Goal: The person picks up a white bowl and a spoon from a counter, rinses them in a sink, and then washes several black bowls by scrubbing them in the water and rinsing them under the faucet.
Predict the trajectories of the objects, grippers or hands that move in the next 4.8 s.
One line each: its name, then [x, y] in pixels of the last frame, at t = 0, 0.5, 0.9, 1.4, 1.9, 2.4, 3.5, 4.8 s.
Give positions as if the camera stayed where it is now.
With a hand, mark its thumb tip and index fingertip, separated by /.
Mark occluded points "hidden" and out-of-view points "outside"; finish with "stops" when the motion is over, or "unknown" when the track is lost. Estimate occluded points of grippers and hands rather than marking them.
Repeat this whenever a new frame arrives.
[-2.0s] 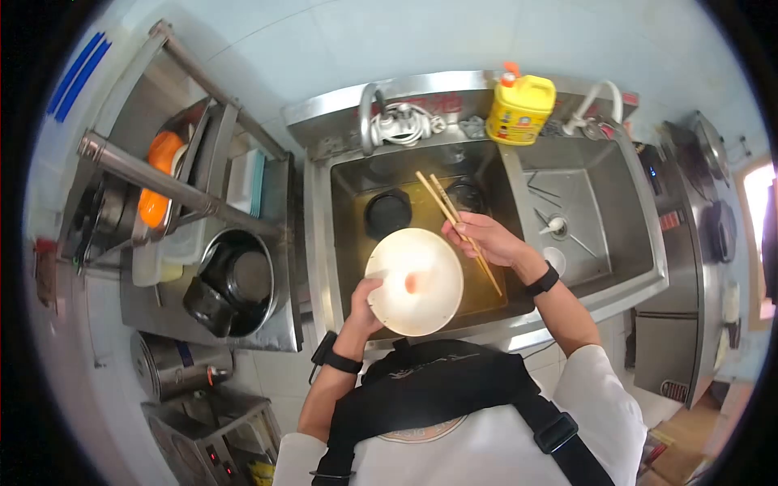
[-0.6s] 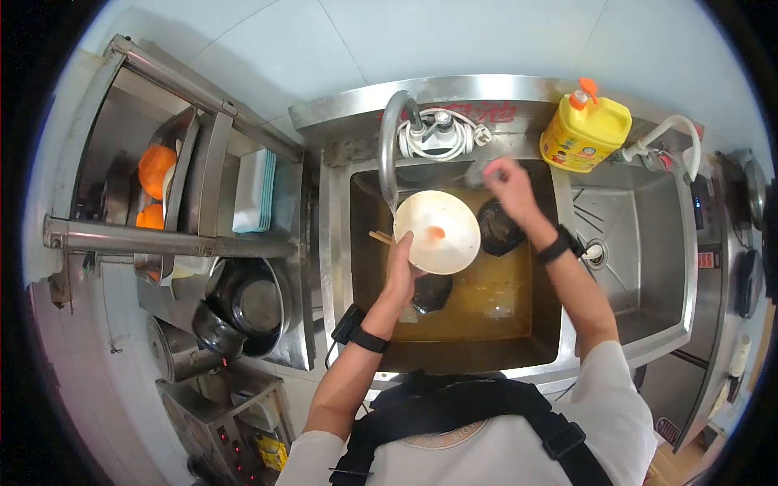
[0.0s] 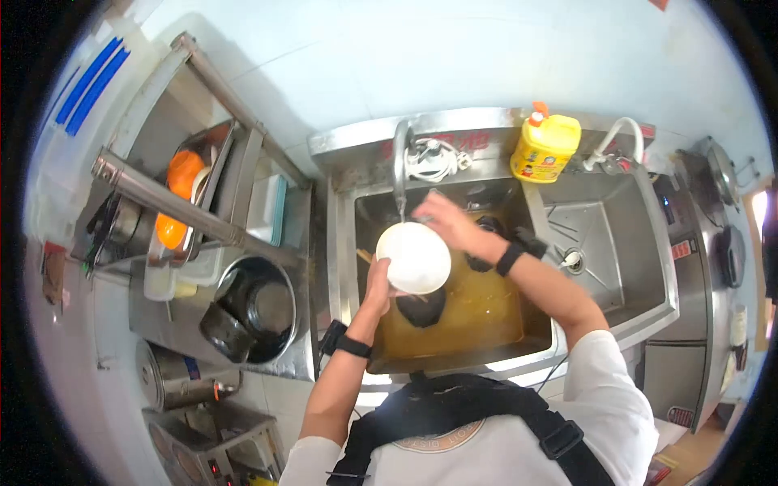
white floral bowl: [413, 258] [398, 245] [406, 243] [427, 257] [427, 247] [407, 237] [423, 244] [416, 261]
pair of wooden chopsticks: [368, 258] [371, 256] [374, 255] [377, 253] [378, 242] hidden [378, 243] [390, 231]
gray scouring cloth: [424, 216] [436, 213] [443, 211] [540, 128] [566, 127] [415, 245] [412, 231] [422, 229]
left hand: [389, 258]/[394, 250] [376, 249]/[369, 230] [385, 256]/[380, 236] [401, 267]/[401, 247] [402, 255]/[398, 233] [398, 254]/[382, 218] [396, 237]/[394, 230] [396, 263]/[395, 235]
right hand: [426, 225]/[420, 222] [408, 223]/[410, 218] [437, 211]/[435, 198] [540, 100]/[538, 101] [560, 115]/[564, 114] [416, 235]/[417, 229] [412, 240]/[418, 223] [424, 232]/[423, 214]

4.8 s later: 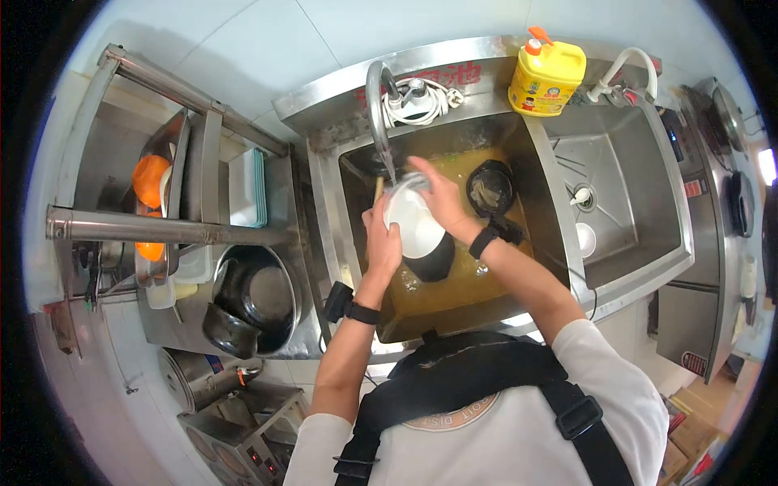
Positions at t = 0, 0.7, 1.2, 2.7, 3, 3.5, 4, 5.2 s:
white floral bowl: [413, 221] [403, 168] [412, 195] [425, 200] [437, 212] [414, 180] [410, 214] [412, 182]
pair of wooden chopsticks: [379, 191] [355, 174] [405, 237] [412, 241] [418, 244] [365, 202] [363, 202] [402, 217]
gray scouring cloth: [416, 183] [435, 182] hidden [439, 177] [428, 190] [416, 210] hidden [432, 199]
left hand: [391, 226]/[386, 195] [390, 179]/[377, 168] [395, 205]/[387, 191] [400, 214]/[402, 215] [406, 213]/[407, 213] [397, 208]/[388, 196] [382, 212]/[380, 204] [398, 204]/[393, 193]
right hand: [418, 186]/[415, 167] [429, 187]/[447, 149] [430, 166]/[426, 157] [433, 155]/[433, 149] [422, 186]/[408, 182] [419, 197]/[415, 197] [399, 196]/[396, 189] [432, 188]/[432, 180]

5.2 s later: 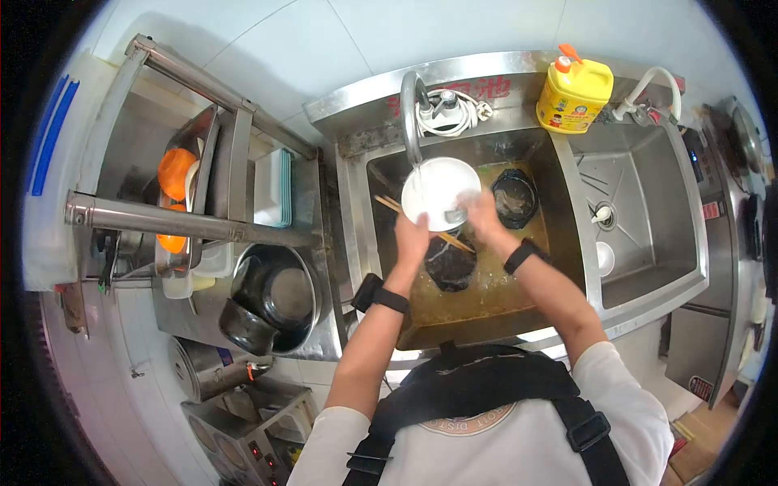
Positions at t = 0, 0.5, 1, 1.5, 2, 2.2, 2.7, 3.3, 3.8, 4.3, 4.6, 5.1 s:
white floral bowl: [440, 193] [452, 217] [442, 192] [431, 201] [441, 204] [441, 211] [424, 205] [435, 218] [410, 222] [390, 262] [403, 257] [410, 255]
pair of wooden chopsticks: [428, 227] [406, 196] [388, 211] [374, 192] [462, 254] [461, 272] [449, 264] [463, 273] [469, 214] [426, 209] [433, 204] [436, 202]
gray scouring cloth: [458, 211] [455, 194] [450, 209] [456, 198] [434, 176] [436, 189] [441, 224] [447, 233] [450, 239] [416, 235] [430, 224] [425, 207]
left hand: [425, 214]/[421, 204] [423, 208]/[419, 211] [423, 210]/[414, 200] [404, 198]/[399, 187] [434, 216]/[443, 213] [437, 222]/[448, 223] [434, 220]/[442, 217] [441, 235]/[444, 231] [421, 236]/[429, 231] [398, 267]/[417, 259] [408, 266]/[419, 264] [410, 262]/[419, 259]
right hand: [459, 201]/[459, 192] [457, 185]/[455, 181] [456, 194]/[459, 190] [456, 190]/[459, 181] [440, 179]/[428, 161] [454, 181]/[433, 187] [435, 227]/[447, 180] [448, 207]/[435, 207] [456, 211]/[455, 219] [418, 210]/[414, 211] [426, 192]/[426, 201] [422, 196]/[425, 202]

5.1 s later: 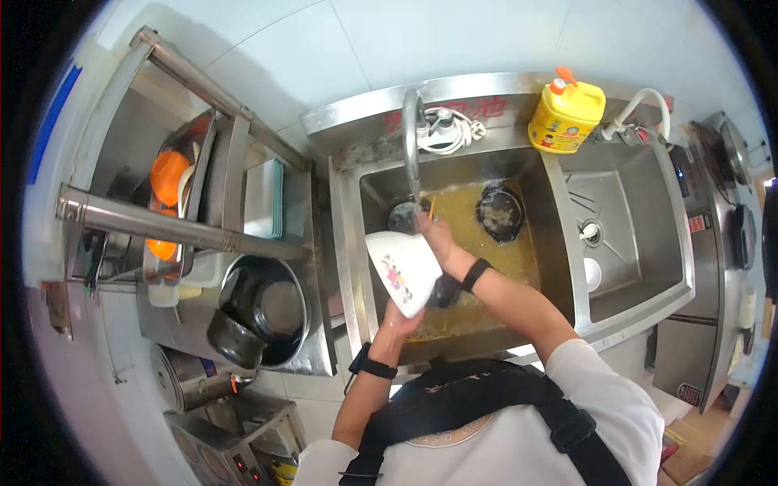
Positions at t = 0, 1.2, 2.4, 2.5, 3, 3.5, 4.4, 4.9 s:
white floral bowl: [404, 271] [447, 221] [417, 244] [417, 252] [388, 262] [419, 226] [444, 216] [431, 227]
pair of wooden chopsticks: [430, 219] [409, 206] [420, 203] [416, 205] [433, 214] [426, 210] [415, 205] [404, 225]
gray scouring cloth: [422, 224] [517, 137] stops
left hand: [404, 278]/[413, 275] [411, 233]/[408, 224] [422, 241]/[431, 242] [415, 241]/[424, 240] [395, 258]/[406, 249] [417, 234]/[425, 237] [421, 228]/[427, 222] [424, 236]/[425, 243]
right hand: [417, 213]/[419, 219] [467, 232]/[463, 223] [434, 211]/[419, 213] [434, 219]/[420, 218] [429, 184]/[425, 187] [455, 210]/[440, 212] [470, 212]/[472, 201] [457, 208]/[453, 207]

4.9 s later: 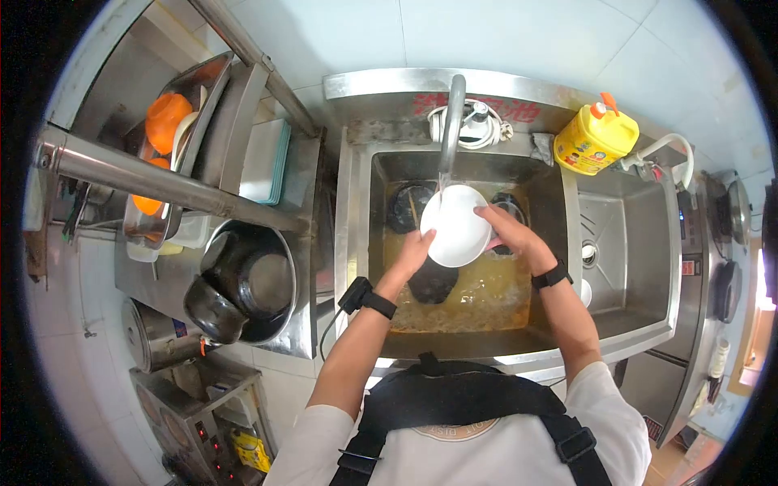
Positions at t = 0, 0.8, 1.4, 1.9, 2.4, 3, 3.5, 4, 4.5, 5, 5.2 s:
white floral bowl: [456, 226] [451, 265] [485, 310] [513, 342] [569, 463] outside stops
pair of wooden chopsticks: [415, 214] [484, 284] [459, 288] [436, 292] [596, 350] outside outside outside outside stops
left hand: [435, 230]/[433, 236] [450, 293]/[457, 299] [445, 299]/[437, 303] [432, 318]/[433, 308] [553, 390]/[557, 372] outside outside outside outside stops
right hand: [481, 210]/[473, 207] [488, 158]/[483, 142] [506, 311]/[498, 294] [518, 349]/[509, 338] outside/[561, 476] outside outside unknown

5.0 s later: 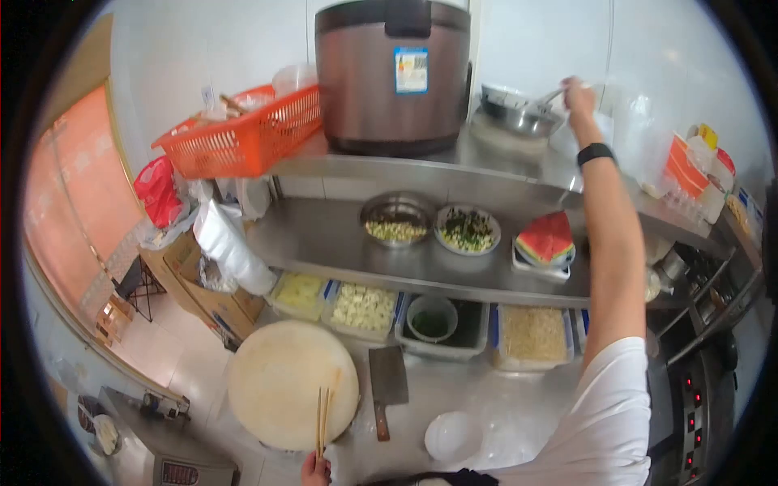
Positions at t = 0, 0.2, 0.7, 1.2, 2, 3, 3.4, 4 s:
white floral bowl: [453, 437] [453, 437] [453, 437] [453, 437] [547, 57] [498, 109] [498, 109] hidden
pair of wooden chopsticks: [322, 424] [320, 413] [334, 420] [347, 424] [322, 423] [360, 392] [219, 182] hidden
white spoon and metal spoon: [547, 98] [609, 109] [461, 443] [466, 438] [608, 68] hidden hidden hidden
left hand: [321, 457]/[328, 458] [315, 449]/[320, 446] [321, 452]/[327, 444] [328, 456]/[333, 446] [313, 451]/[317, 445] [337, 433]/[349, 433] [279, 447]/[295, 443] outside
right hand: [569, 78]/[562, 83] [650, 120]/[638, 120] [500, 429]/[491, 436] [468, 449]/[466, 442] [577, 68]/[572, 75] [368, 422]/[346, 413] [244, 185]/[247, 180] [252, 97]/[253, 95]

